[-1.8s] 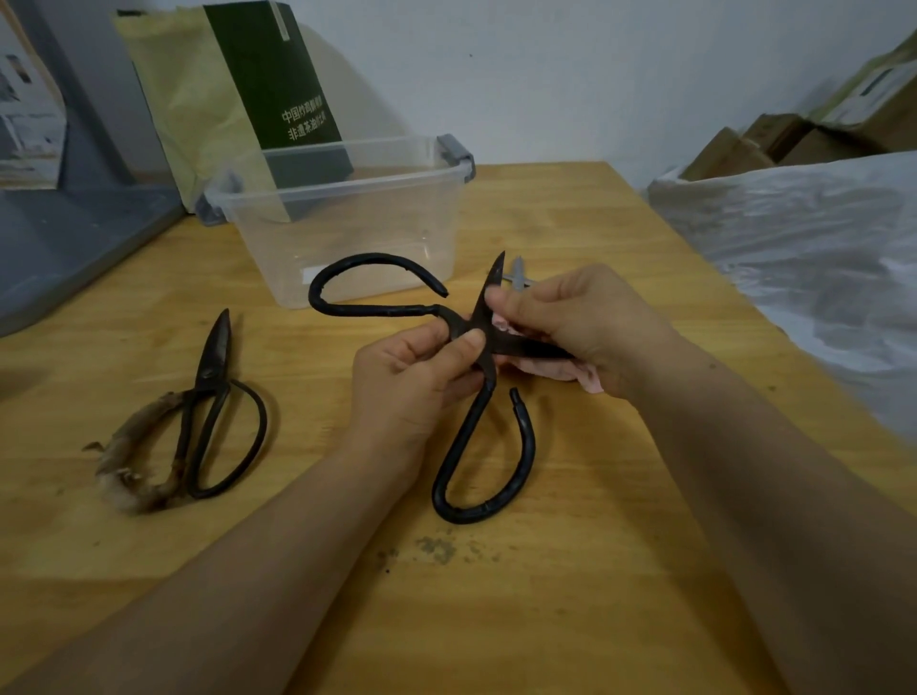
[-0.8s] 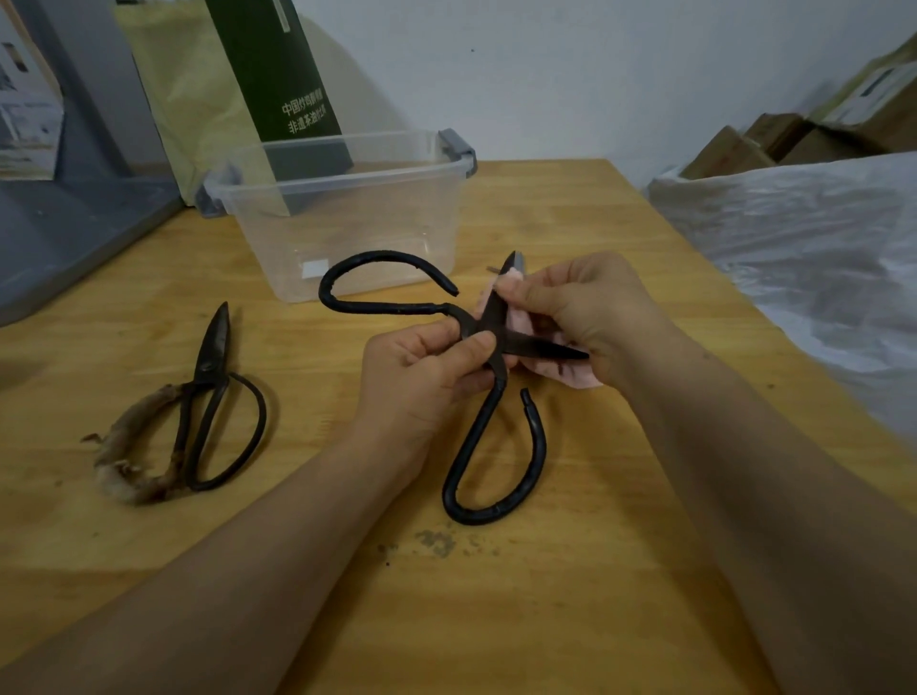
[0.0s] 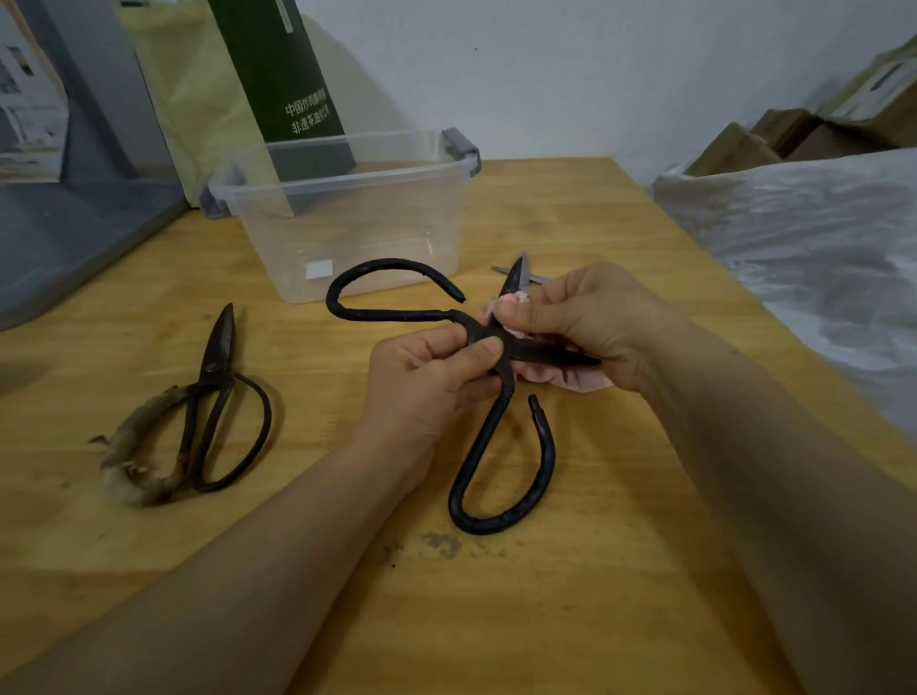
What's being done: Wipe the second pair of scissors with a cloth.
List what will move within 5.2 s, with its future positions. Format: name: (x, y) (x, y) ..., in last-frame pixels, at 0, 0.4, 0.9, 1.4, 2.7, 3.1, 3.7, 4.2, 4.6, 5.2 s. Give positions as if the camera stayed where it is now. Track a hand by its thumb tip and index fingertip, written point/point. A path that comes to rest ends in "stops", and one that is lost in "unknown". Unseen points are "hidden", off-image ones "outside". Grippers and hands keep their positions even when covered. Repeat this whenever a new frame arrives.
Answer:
large black iron scissors with open loop handles: (496, 344) (502, 345) (503, 344) (500, 345) (499, 351) (499, 350) (498, 351) (508, 358) (496, 344) (497, 343)
pink cloth: (553, 367) (556, 351) (551, 347) (552, 350) (551, 356) (550, 352) (549, 353) (559, 342) (563, 347) (540, 320)
right hand: (482, 309)/(487, 326) (498, 286)/(528, 294) (491, 285)/(503, 311) (492, 304)/(498, 328) (487, 324)/(520, 348) (486, 314)/(515, 339) (487, 315)/(520, 340) (519, 270)/(555, 301) (544, 333)/(544, 336) (541, 277)/(524, 281)

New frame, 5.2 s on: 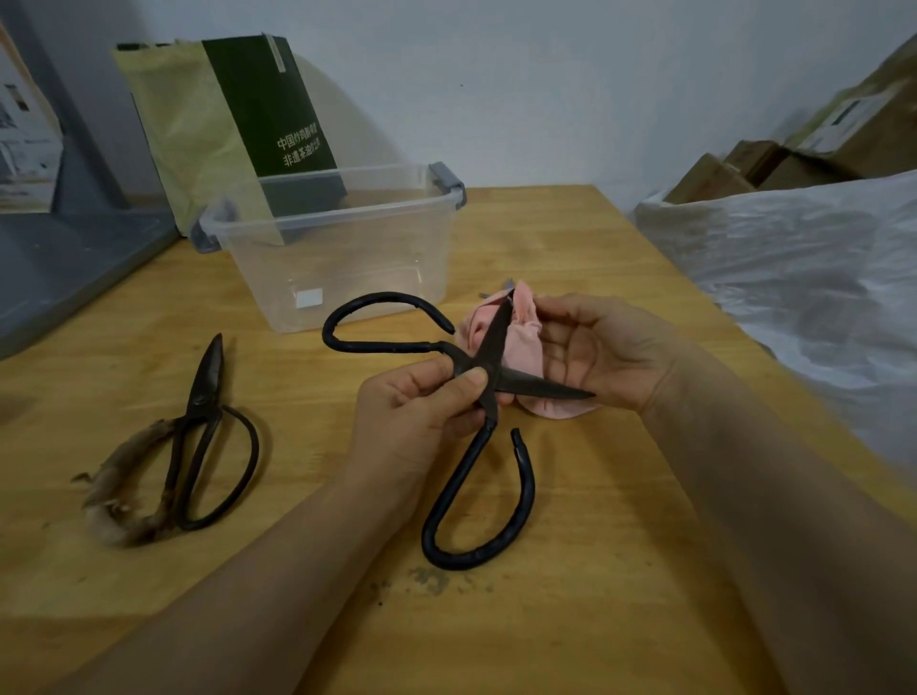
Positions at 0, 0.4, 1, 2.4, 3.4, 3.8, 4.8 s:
pink cloth: (524, 350) (525, 356) (568, 324) (548, 366) (547, 402) (541, 398) (540, 397)
left hand: (483, 378)/(496, 366) (489, 385)/(501, 371) (492, 391)/(509, 386) (479, 371)/(490, 354) (483, 367)/(489, 347) (479, 366)/(486, 344) (478, 374)/(490, 353)
right hand: (524, 308)/(508, 312) (502, 314)/(501, 321) (580, 269)/(578, 274) (513, 320)/(512, 322) (503, 356)/(490, 351) (503, 340)/(492, 337) (492, 321)/(501, 338)

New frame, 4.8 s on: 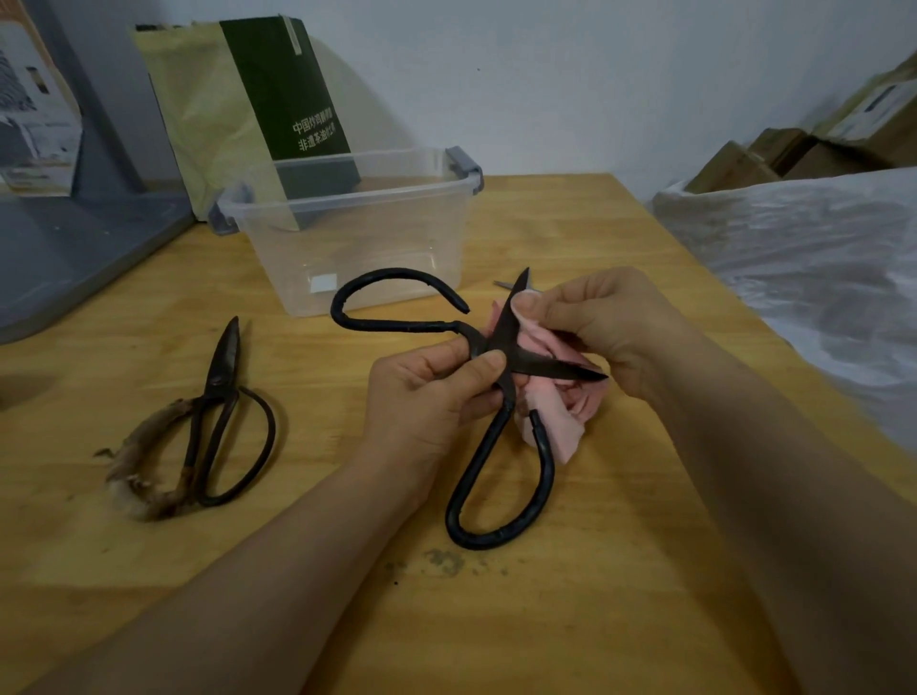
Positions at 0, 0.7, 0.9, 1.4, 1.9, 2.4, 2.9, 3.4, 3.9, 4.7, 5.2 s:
pink cloth: (556, 384) (558, 392) (556, 395) (551, 386) (547, 383) (555, 394) (553, 355) (557, 389) (556, 391) (557, 394) (553, 350)
left hand: (495, 359)/(507, 338) (500, 363)/(510, 349) (499, 367)/(510, 352) (497, 364)/(507, 356) (493, 353)/(503, 344) (496, 358)/(508, 351) (502, 361)/(514, 354) (496, 359)/(508, 355) (495, 360)/(509, 350) (498, 362)/(512, 355) (503, 362)/(515, 355)
right hand: (509, 306)/(517, 324) (500, 314)/(515, 333) (498, 325)/(515, 341) (495, 302)/(515, 328) (483, 302)/(523, 328) (488, 327)/(516, 341) (507, 288)/(528, 313) (491, 318)/(509, 332) (491, 320)/(508, 334) (498, 314)/(512, 335) (505, 289)/(516, 310)

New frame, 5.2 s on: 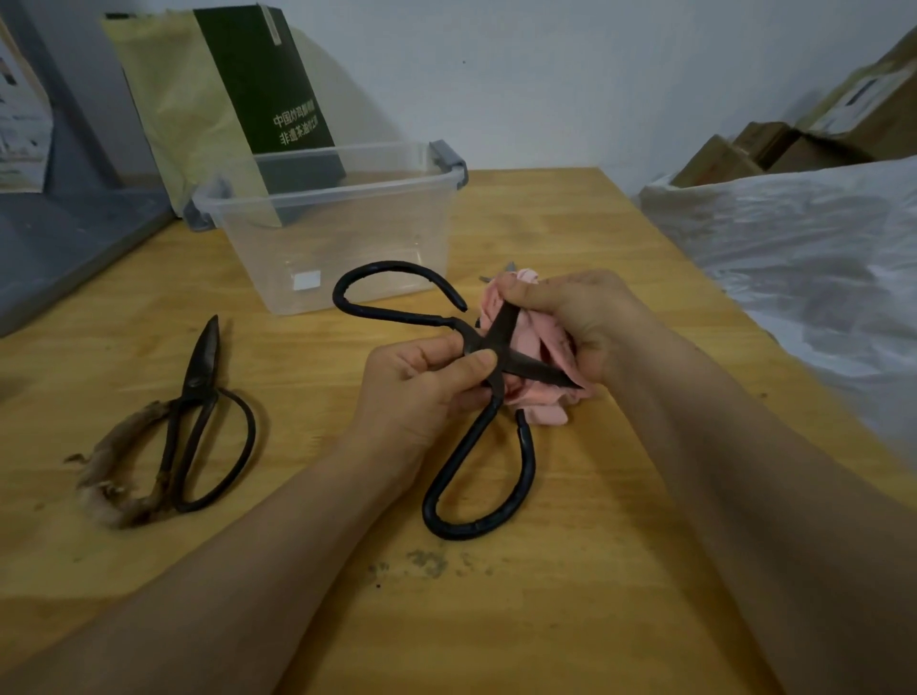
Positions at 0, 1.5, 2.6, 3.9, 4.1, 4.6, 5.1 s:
large black iron scissors with open loop handles: (491, 355) (488, 356) (467, 341) (458, 354) stops
pink cloth: (539, 347) (556, 351) (530, 361) (502, 365) (509, 362) (511, 364) (519, 359)
left hand: (488, 359)/(501, 352) (494, 357)/(504, 334) (470, 345)/(478, 328) (452, 351)/(471, 345) stops
right hand: (490, 285)/(501, 307) (524, 268)/(519, 275) (477, 321)/(492, 343) (457, 336)/(450, 331) (484, 356)/(478, 349) (481, 350)/(477, 348) (489, 319)/(478, 316)

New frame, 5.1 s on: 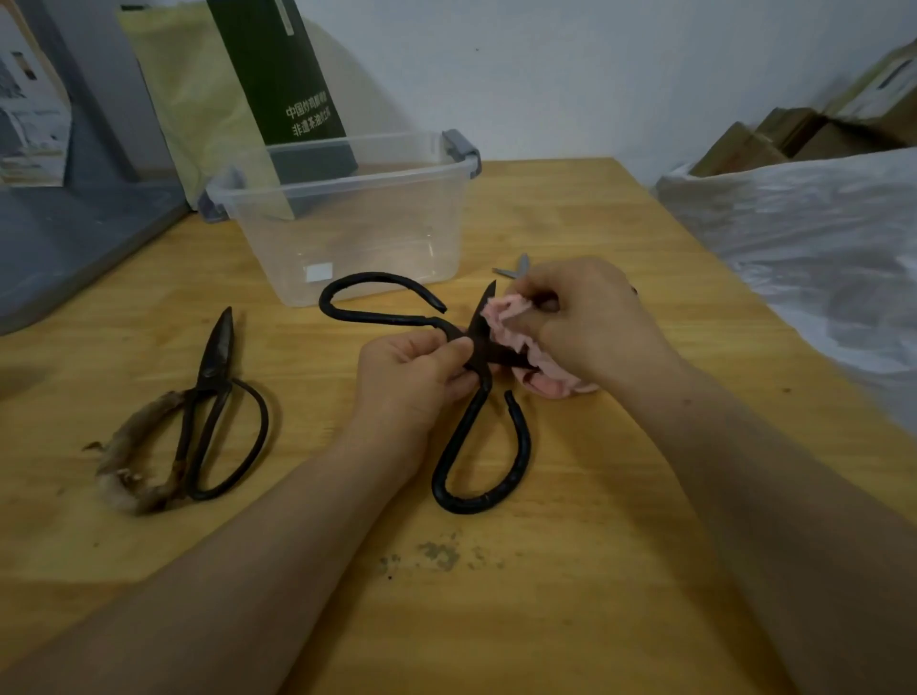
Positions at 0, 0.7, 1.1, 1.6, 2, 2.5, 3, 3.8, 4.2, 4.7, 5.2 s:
pink cloth: (533, 351) (515, 369) (537, 354) (533, 365) (528, 372) (536, 367) (533, 376) (545, 367) (581, 344) (559, 362) (532, 366)
left hand: (468, 345)/(482, 341) (464, 344)/(481, 344) (461, 340)/(478, 338) (463, 340)/(478, 337) (463, 339)/(481, 335) (461, 340)/(478, 339) (462, 342)/(481, 344) (458, 340)/(471, 340) (460, 332)/(479, 334) (481, 338)/(489, 319) (470, 340)/(479, 325)
right hand: (502, 310)/(491, 307) (461, 331)/(455, 332) (491, 315)/(483, 312) (486, 318)/(478, 310) (471, 332)/(467, 339) (482, 323)/(473, 328) (465, 343)/(466, 342) (488, 329)/(480, 321) (533, 293)/(534, 278) (489, 327)/(498, 333) (479, 341)/(489, 331)

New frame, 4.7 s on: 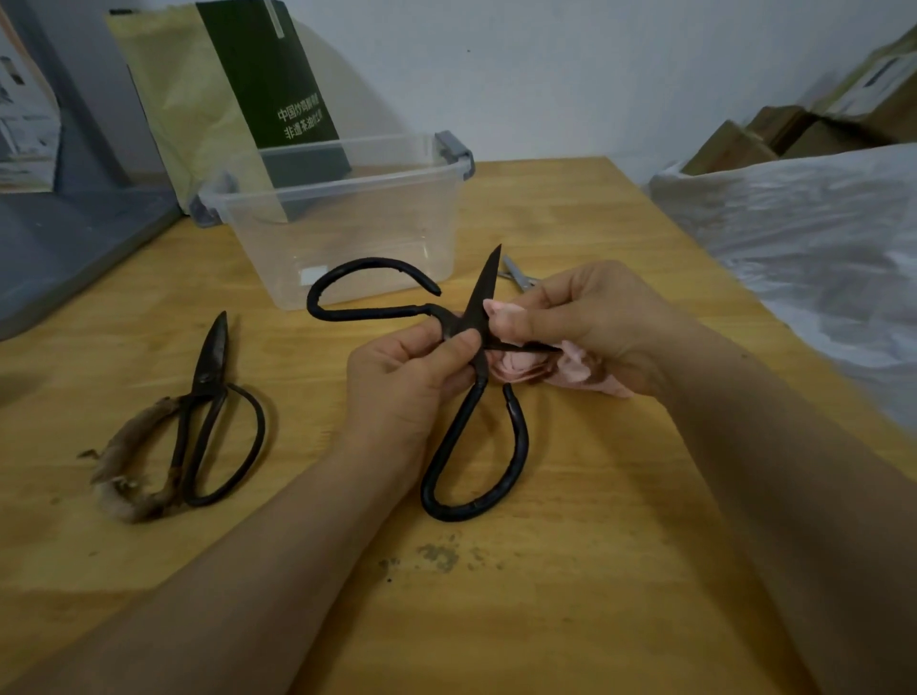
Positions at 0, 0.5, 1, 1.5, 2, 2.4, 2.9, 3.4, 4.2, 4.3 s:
large black iron scissors with open loop handles: (471, 334) (458, 336) (457, 337) (459, 336) (454, 339) (446, 337) (452, 339) (449, 341) (466, 264) (463, 262)
pink cloth: (555, 363) (528, 366) (528, 367) (542, 369) (552, 368) (554, 368) (556, 372) (569, 370) (568, 377) (563, 378)
left hand: (477, 339)/(484, 320) (466, 341)/(475, 326) (463, 343)/(470, 332) (468, 343)/(474, 329) (463, 344)/(463, 331) (452, 337)/(449, 324) (459, 342)/(459, 331) (456, 343)/(463, 332) (438, 304)/(470, 264) (445, 279)/(474, 214)
right hand: (484, 328)/(494, 334) (475, 342)/(485, 332) (470, 340)/(483, 336) (475, 335)/(492, 337) (511, 342)/(522, 343) (510, 344)/(522, 342) (520, 345)/(533, 343) (534, 362)/(537, 355) (516, 293)/(506, 312) (514, 295)/(507, 312)

